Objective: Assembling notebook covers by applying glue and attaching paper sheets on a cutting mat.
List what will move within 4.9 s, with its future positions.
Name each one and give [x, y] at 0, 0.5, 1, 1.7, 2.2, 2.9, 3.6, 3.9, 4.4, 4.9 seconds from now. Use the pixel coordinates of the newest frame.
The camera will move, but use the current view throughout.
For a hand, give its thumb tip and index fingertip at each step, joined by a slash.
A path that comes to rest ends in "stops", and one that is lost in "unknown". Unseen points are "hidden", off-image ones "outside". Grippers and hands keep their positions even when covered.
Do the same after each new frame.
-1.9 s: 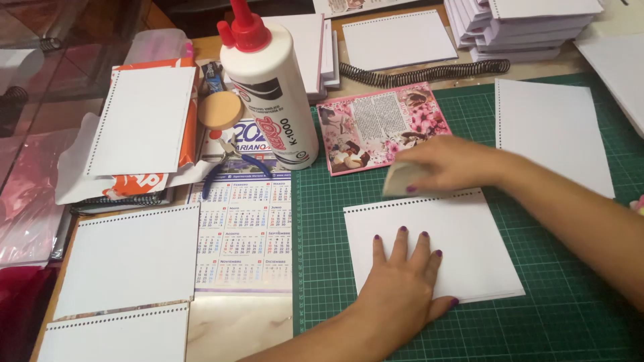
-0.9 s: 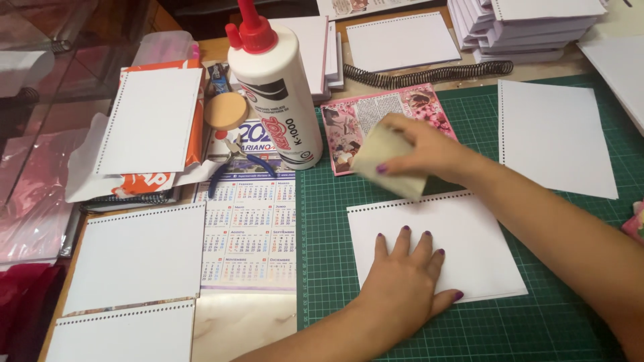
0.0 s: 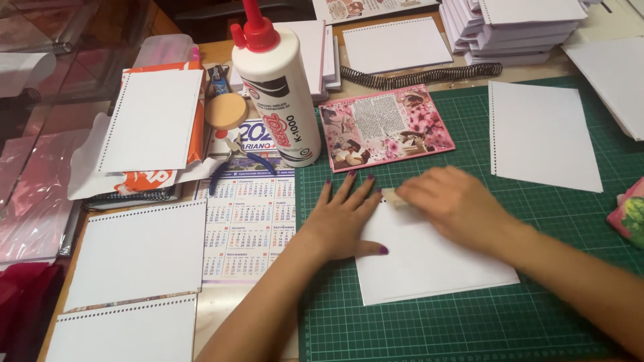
beige rectangular scraper: [396, 200] [403, 228] [391, 208] [364, 233] [366, 243] [361, 220] [367, 252] [375, 278] [378, 275] [392, 247]
left hand: [387, 250]/[379, 197] [390, 255]/[377, 194] [373, 236]/[361, 185] [366, 251]/[349, 202] [366, 252]/[348, 202] [380, 191]/[392, 164] [397, 198]/[412, 165] stops
right hand: [414, 204]/[402, 195] [414, 236]/[400, 227] [410, 214]/[394, 206] [378, 238]/[368, 235] [380, 245]/[372, 246] [374, 221]/[363, 214] [376, 259]/[370, 253] [389, 276]/[374, 275] [392, 276]/[387, 278] [409, 248]/[397, 247]

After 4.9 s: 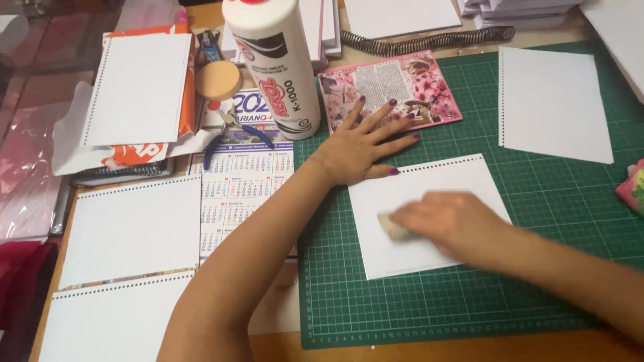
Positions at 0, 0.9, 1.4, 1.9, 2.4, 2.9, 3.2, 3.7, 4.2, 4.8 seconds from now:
beige rectangular scraper: [394, 224] [424, 190] [419, 189] [426, 230] [427, 269] [440, 253] [459, 190] [455, 200] [446, 180] [486, 232]
left hand: [400, 174]/[416, 138] [429, 153]/[456, 118] [449, 159]/[474, 135] [450, 160]/[474, 134] [451, 159]/[475, 132] [451, 161]/[472, 134] [460, 154]/[490, 127] [473, 156]/[501, 135] [472, 155]/[498, 134] [479, 155]/[502, 132]
right hand: [411, 225]/[399, 224] [440, 199]/[424, 183] [432, 188]/[421, 180] [444, 230]/[430, 228] [442, 267]/[427, 266] [474, 247]/[443, 245] [485, 184]/[471, 183] [470, 209]/[458, 198] [477, 170]/[452, 169] [509, 228]/[499, 228]

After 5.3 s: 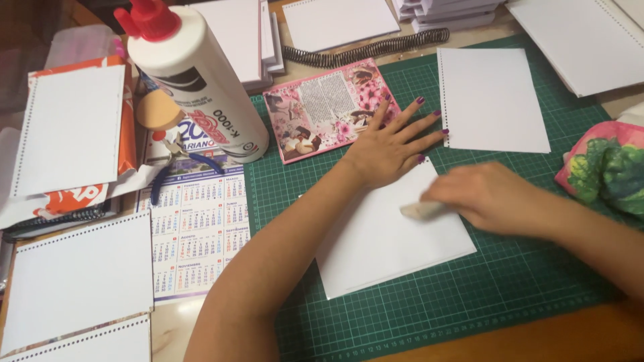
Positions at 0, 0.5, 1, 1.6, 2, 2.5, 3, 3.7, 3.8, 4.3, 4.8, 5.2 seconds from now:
beige rectangular scraper: [423, 210] [463, 147] [446, 144] [380, 236] [435, 207] [403, 216] [438, 179] [441, 226] [451, 242] [440, 224] [461, 254] [469, 251]
left hand: [426, 158]/[446, 132] [433, 151]/[442, 128] [381, 152]/[388, 130] [351, 231]/[356, 198] [351, 231]/[359, 195] [352, 232]/[359, 195] [354, 224]/[362, 195] [397, 192]/[408, 166] stops
right hand: [454, 203]/[425, 201] [473, 144]/[447, 121] [453, 128]/[435, 128] [378, 252]/[374, 270] [448, 234]/[446, 259] [406, 272]/[414, 268] [464, 166]/[431, 175] [445, 229]/[450, 223] [462, 240]/[460, 241] [448, 225]/[444, 224] [482, 250]/[458, 248] [486, 242]/[471, 248]

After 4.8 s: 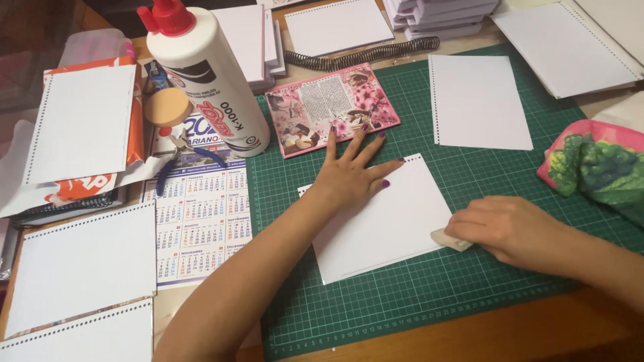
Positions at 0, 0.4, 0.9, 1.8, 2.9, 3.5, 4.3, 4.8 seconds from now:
beige rectangular scraper: [452, 238] [458, 235] [449, 190] [482, 180] [492, 206] [479, 160] [454, 142] [370, 228]
left hand: [391, 182]/[402, 160] [392, 182]/[402, 159] [390, 183]/[402, 161] [388, 184]/[401, 159] [364, 173]/[349, 176] [335, 188]/[329, 204] [342, 203]/[338, 166] [484, 254]/[446, 196]
right hand: [470, 234]/[449, 232] [474, 227]/[460, 232] [459, 218]/[448, 237] [499, 201]/[468, 219] [525, 212]/[501, 212] [488, 151]/[480, 107] [449, 131]/[434, 108] [381, 234]/[381, 233]

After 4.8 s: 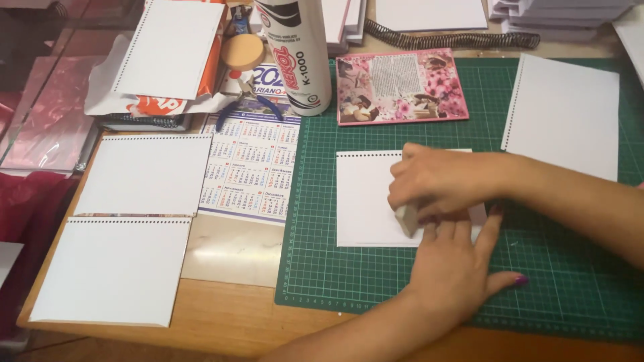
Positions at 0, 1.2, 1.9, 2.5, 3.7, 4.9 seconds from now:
beige rectangular scraper: [408, 215] [368, 228] [338, 228] [383, 128] [516, 141] outside
left hand: [521, 277]/[497, 207] [527, 288]/[492, 214] [529, 289]/[491, 214] [509, 262]/[475, 213] [371, 183]/[380, 186] [630, 179]/[642, 193]
right hand: [417, 224]/[418, 223] [360, 217]/[374, 224] [331, 227]/[345, 226] [381, 151]/[376, 119] [517, 142]/[519, 123] outside

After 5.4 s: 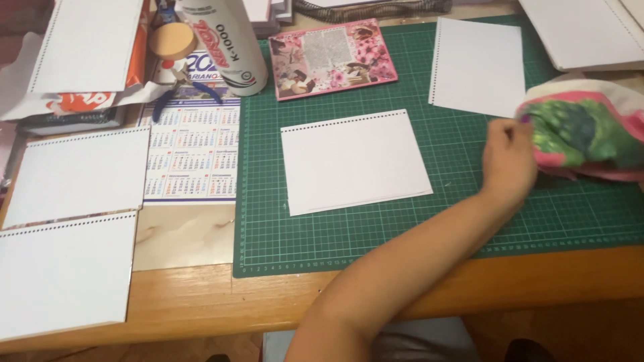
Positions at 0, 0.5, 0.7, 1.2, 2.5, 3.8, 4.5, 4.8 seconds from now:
beige rectangular scraper: [567, 112] [520, 81] [436, 103] [330, 169] [281, 151] [381, 90] [321, 191] [356, 172]
pink and green printed cloth: [577, 131] [489, 127] stops
left hand: [523, 124]/[522, 132] [464, 224]/[481, 210] [416, 234]/[402, 204] [425, 248]/[394, 184] [423, 254]/[392, 189] [306, 147]/[294, 134] [319, 165]/[328, 139] [321, 165]/[328, 139]

